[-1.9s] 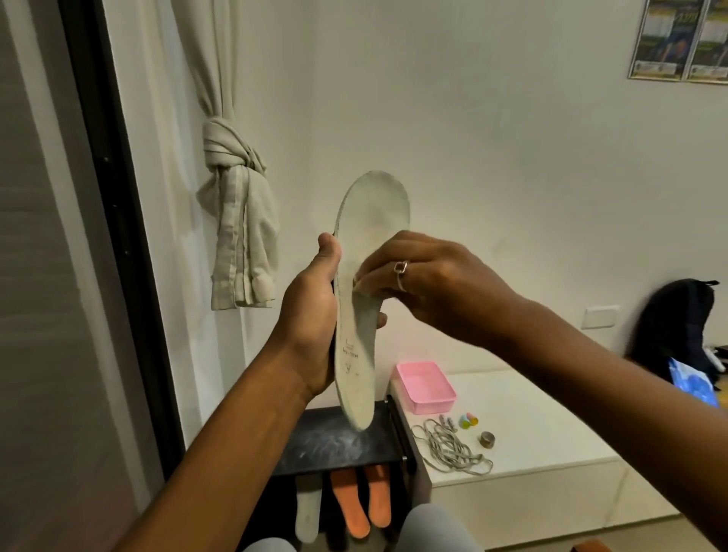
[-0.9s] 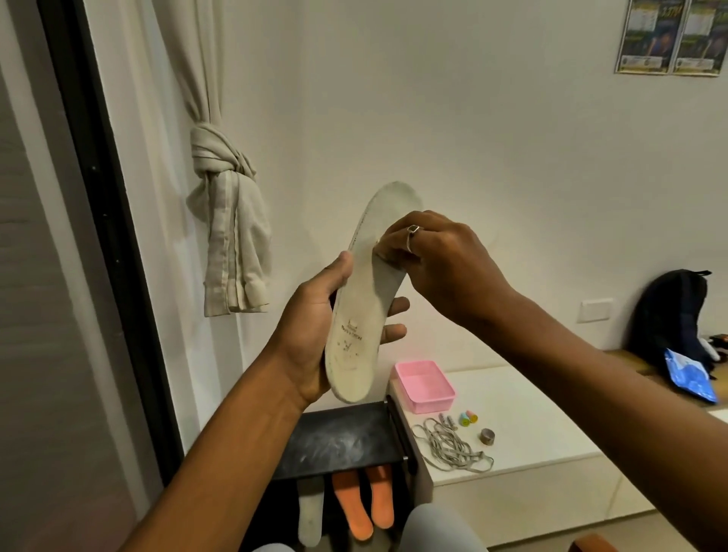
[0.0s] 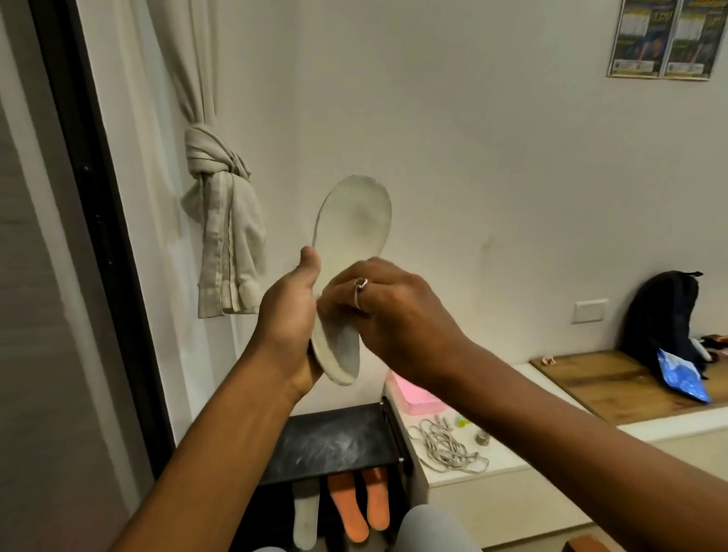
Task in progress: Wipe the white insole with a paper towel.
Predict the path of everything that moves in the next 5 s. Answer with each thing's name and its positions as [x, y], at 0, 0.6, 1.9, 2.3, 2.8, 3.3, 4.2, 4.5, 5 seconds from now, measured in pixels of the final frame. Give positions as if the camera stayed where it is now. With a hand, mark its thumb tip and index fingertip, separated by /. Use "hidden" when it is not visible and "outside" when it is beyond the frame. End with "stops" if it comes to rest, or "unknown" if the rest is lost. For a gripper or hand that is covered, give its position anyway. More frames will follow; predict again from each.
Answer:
white insole: [341, 273] [355, 285] [364, 295] [362, 295] [345, 279] [339, 276] [330, 272] [317, 274] [311, 265]
crumpled paper towel: [341, 281] [363, 261] [369, 219] [363, 226] [325, 288] [318, 294] [311, 286] [303, 315] [314, 315]
left hand: [315, 245]/[360, 268] [325, 247]/[357, 256] [333, 253]/[372, 258] [333, 254]/[368, 256] [304, 254]/[363, 269] [297, 250]/[357, 264] [292, 249]/[356, 260] [278, 236]/[325, 240] [274, 233]/[334, 237]
right hand: [341, 313]/[329, 302] [392, 260]/[372, 257] [382, 222]/[372, 216] [376, 227]/[367, 221] [335, 291]/[327, 280] [329, 297]/[323, 286] [321, 288]/[315, 276] [321, 313]/[311, 302] [327, 316]/[318, 305]

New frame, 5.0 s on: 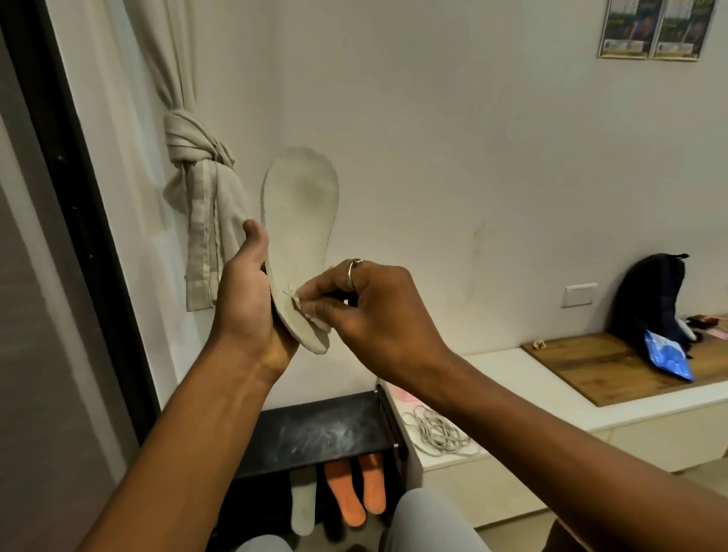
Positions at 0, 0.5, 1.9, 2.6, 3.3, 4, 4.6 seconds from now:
white insole: [296, 253] [326, 249] [313, 241] [296, 237] [327, 252] [298, 256] [307, 250]
crumpled paper towel: [299, 304] [307, 282] hidden [310, 309] [310, 279] hidden hidden
left hand: [255, 220]/[318, 224] [284, 240]/[354, 260] [311, 264]/[326, 257] [279, 249]/[300, 247] [274, 251]/[333, 257] [254, 233]/[303, 249] [268, 236]/[281, 247]
right hand: [312, 305]/[303, 293] [318, 288]/[310, 274] [335, 263]/[330, 266] [326, 311]/[314, 306] [322, 281]/[312, 273] [311, 326]/[302, 313] [326, 302]/[316, 295]

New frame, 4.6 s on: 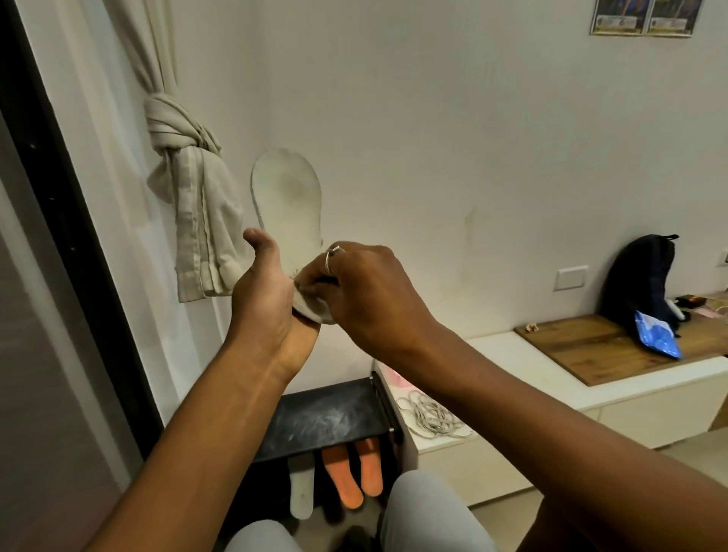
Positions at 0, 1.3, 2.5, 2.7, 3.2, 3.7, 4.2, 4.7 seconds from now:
white insole: [292, 237] [304, 259] [342, 310] [341, 349] [335, 364] [325, 351] [323, 353] [330, 362]
crumpled paper towel: hidden [303, 316] [329, 218] [294, 282] [297, 274] [300, 325] [310, 234] [332, 235]
left hand: [249, 222]/[265, 234] [264, 217]/[331, 227] [304, 243]/[354, 244] [270, 236]/[339, 246] [270, 240]/[335, 250] [248, 230]/[334, 254] [282, 229]/[335, 238] [293, 232]/[346, 245]
right hand: [312, 288]/[302, 282] [319, 312]/[305, 304] [341, 218]/[325, 210] [309, 282]/[297, 272] [312, 275]/[299, 268] [308, 318]/[296, 308] [326, 232]/[317, 229] [350, 235]/[335, 231]

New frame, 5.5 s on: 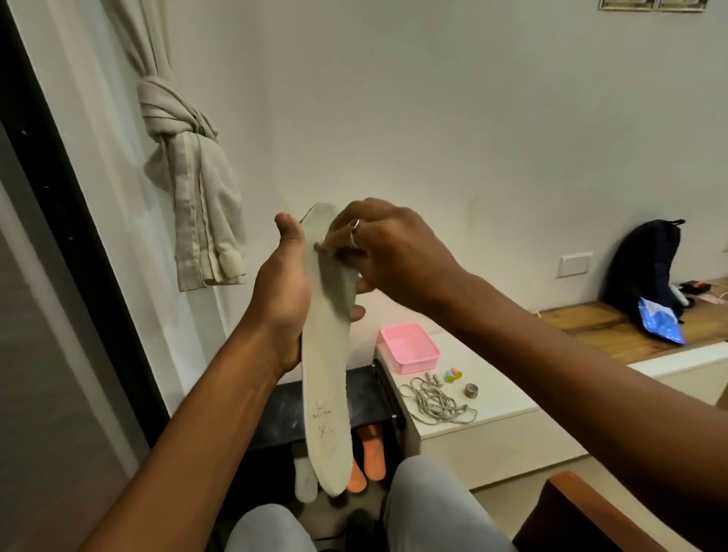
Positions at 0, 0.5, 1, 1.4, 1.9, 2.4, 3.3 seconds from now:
white insole: [326, 347] [326, 362] [326, 353] [322, 345] [315, 332] [283, 318] [252, 360]
crumpled paper towel: [321, 248] [335, 314] [326, 330] [301, 309] [290, 298] [277, 323] [296, 313]
left hand: [288, 211]/[345, 230] [302, 218]/[345, 263] [289, 208]/[333, 251] [258, 213]/[335, 242] [232, 207]/[295, 232] [206, 206]/[274, 213] [242, 314]/[238, 311]
right hand: [340, 252]/[329, 247] [355, 302]/[347, 309] [350, 326]/[336, 324] [314, 309]/[303, 295] [306, 294]/[293, 282] [299, 318]/[291, 306] [302, 312]/[294, 300]

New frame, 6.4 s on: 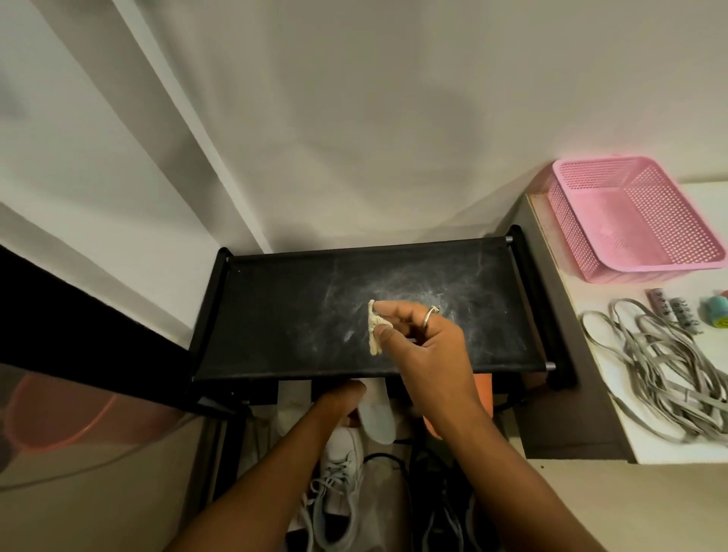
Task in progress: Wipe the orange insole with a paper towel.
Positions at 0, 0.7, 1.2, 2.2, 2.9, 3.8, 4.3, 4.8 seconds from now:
white insole: [374, 406] [367, 524] hidden hidden hidden hidden hidden hidden
crumpled paper towel: [375, 328] [403, 408] hidden hidden hidden hidden hidden hidden
left hand: [367, 381]/[369, 389] [357, 543]/[353, 522] unknown
right hand: [380, 327]/[376, 307] [416, 412]/[401, 379] unknown

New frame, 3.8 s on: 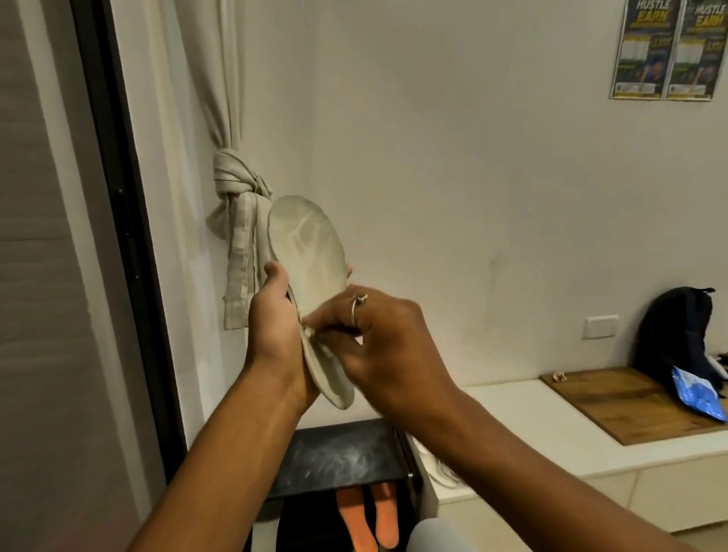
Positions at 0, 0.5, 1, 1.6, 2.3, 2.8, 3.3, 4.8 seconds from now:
white insole: [316, 300] [323, 294] [321, 289] [313, 286] [314, 271] [298, 266] [313, 266] [318, 268]
crumpled paper towel: [308, 329] [304, 294] [305, 291] [298, 312] [297, 310] [294, 322] [310, 322] [316, 322]
left hand: [274, 258]/[335, 262] [279, 253]/[338, 259] [281, 252]/[338, 255] [271, 250]/[328, 254] [277, 244]/[332, 244] [261, 254]/[317, 256] [277, 254]/[332, 258] [286, 257]/[334, 274]
right hand: [323, 330]/[310, 318] [319, 297]/[305, 287] [317, 294]/[306, 283] [309, 313]/[299, 300] [309, 314]/[292, 297] [310, 324]/[291, 310] [321, 320]/[305, 307] [326, 316]/[311, 306]

